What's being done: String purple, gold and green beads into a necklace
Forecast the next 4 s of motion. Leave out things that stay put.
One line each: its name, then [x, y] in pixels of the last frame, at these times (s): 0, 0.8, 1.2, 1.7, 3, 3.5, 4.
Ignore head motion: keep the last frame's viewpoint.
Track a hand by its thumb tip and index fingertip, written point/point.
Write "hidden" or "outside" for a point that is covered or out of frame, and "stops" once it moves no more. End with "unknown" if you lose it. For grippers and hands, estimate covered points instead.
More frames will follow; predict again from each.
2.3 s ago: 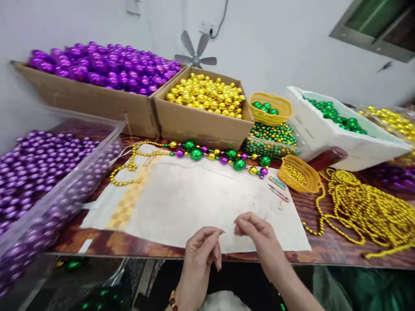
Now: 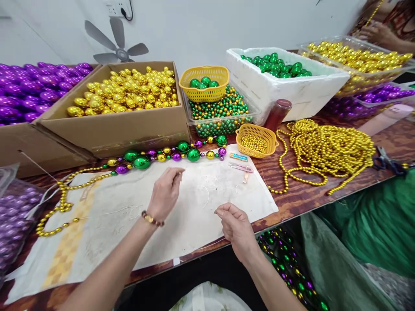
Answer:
long beading needle: [182, 171] [185, 259] [183, 264] [186, 268] [196, 241] [184, 255] [171, 270]
white thread: [213, 213] [193, 251] [190, 255] [193, 258] [215, 220] hidden hidden
left hand: [182, 177]/[186, 173] [185, 266]/[193, 241] [182, 271]/[191, 244] [186, 274]/[193, 250] [189, 253]/[204, 235] [208, 242]/[229, 221] [225, 250]/[240, 251]
right hand: [219, 209]/[220, 215] [200, 257]/[198, 268] [197, 263]/[194, 279] [197, 262]/[195, 280] [240, 201]/[237, 205] unknown

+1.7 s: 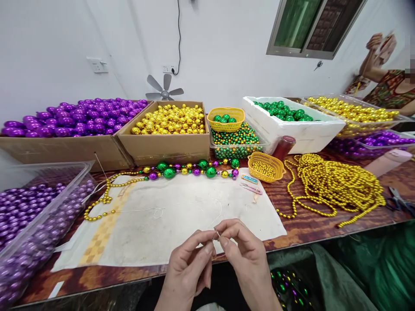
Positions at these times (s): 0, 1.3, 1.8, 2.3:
long beading needle: [216, 235] [219, 227] [209, 237] [198, 247]
white thread: [219, 234] [232, 219] hidden hidden
left hand: [214, 243]/[217, 233] [211, 239]/[224, 226] [229, 227]/[245, 214] [239, 245]/[252, 250]
right hand: [223, 235]/[221, 247] [252, 207]/[250, 211] unknown

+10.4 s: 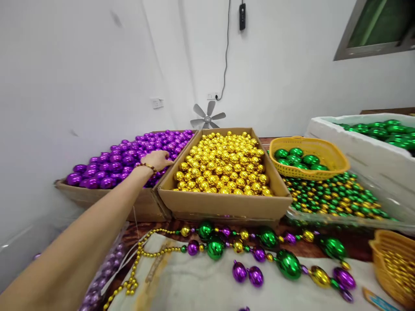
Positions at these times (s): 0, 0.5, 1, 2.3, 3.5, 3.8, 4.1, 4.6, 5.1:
large purple bead: hidden [219, 295] hidden outside outside outside outside outside outside
large purple bead: hidden [230, 279] [236, 287] stops
left hand: [175, 162]/[169, 160] [234, 289]/[236, 263] unknown

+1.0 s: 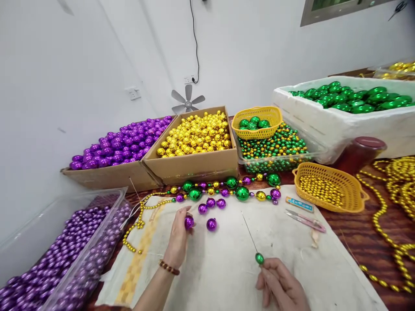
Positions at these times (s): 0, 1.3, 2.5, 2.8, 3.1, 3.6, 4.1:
long beading needle: hidden [238, 267] [252, 262] [247, 267] [242, 268] stops
small green bead: hidden [251, 299] [266, 296] [263, 304] [258, 306] stops
large purple bead: hidden [210, 240] [231, 239] [227, 235] [223, 232] stops

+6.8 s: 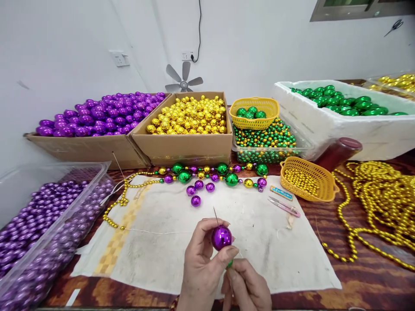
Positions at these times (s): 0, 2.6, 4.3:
large purple bead: [222, 238] hidden [256, 239]
left hand: [234, 243]/[224, 224] [233, 189]/[238, 193] [267, 223]/[270, 230]

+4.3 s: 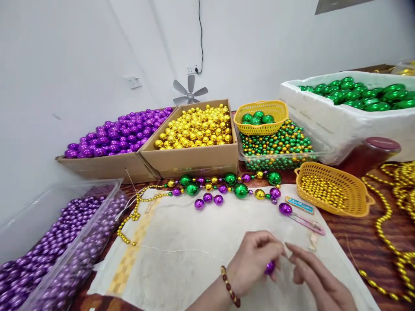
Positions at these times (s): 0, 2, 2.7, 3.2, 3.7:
long beading needle: [285, 256] hidden hidden [308, 222] [305, 221]
white thread: [178, 251] hidden hidden hidden [215, 263]
large purple bead: [269, 267] hidden hidden [181, 255] [181, 255]
large green bead: hidden hidden [257, 107] [292, 259] [282, 251]
left hand: [281, 247]/[286, 256] [250, 120]/[249, 120] [263, 104]/[259, 103] [287, 229]/[297, 237] [286, 269]/[275, 238]

